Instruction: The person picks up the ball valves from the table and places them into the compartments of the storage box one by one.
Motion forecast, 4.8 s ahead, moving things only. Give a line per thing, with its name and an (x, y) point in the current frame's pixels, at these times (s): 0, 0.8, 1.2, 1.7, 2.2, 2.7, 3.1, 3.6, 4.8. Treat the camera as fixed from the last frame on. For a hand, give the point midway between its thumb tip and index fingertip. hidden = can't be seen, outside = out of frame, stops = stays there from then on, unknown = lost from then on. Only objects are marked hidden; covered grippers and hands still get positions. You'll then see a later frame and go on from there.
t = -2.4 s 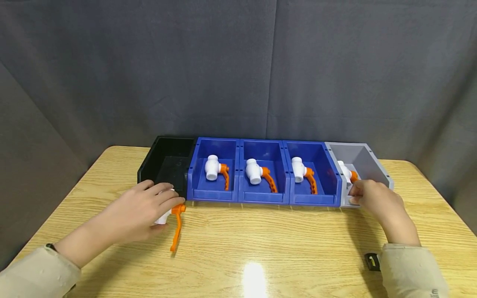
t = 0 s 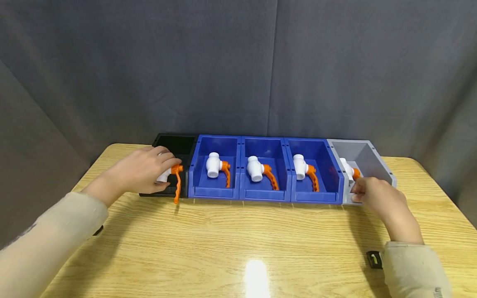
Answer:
white ball valve with orange handle: (170, 173) (174, 163) (173, 161) (172, 159) (176, 162) (179, 166) stops
left hand: (179, 173) (182, 162) (181, 160) (179, 159) (183, 164) (185, 167) (185, 168) (186, 167) (190, 154)

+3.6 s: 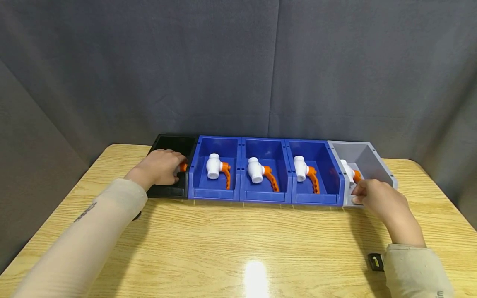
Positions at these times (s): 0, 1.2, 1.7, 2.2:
left hand: (186, 168) (190, 155) (190, 158) (192, 160)

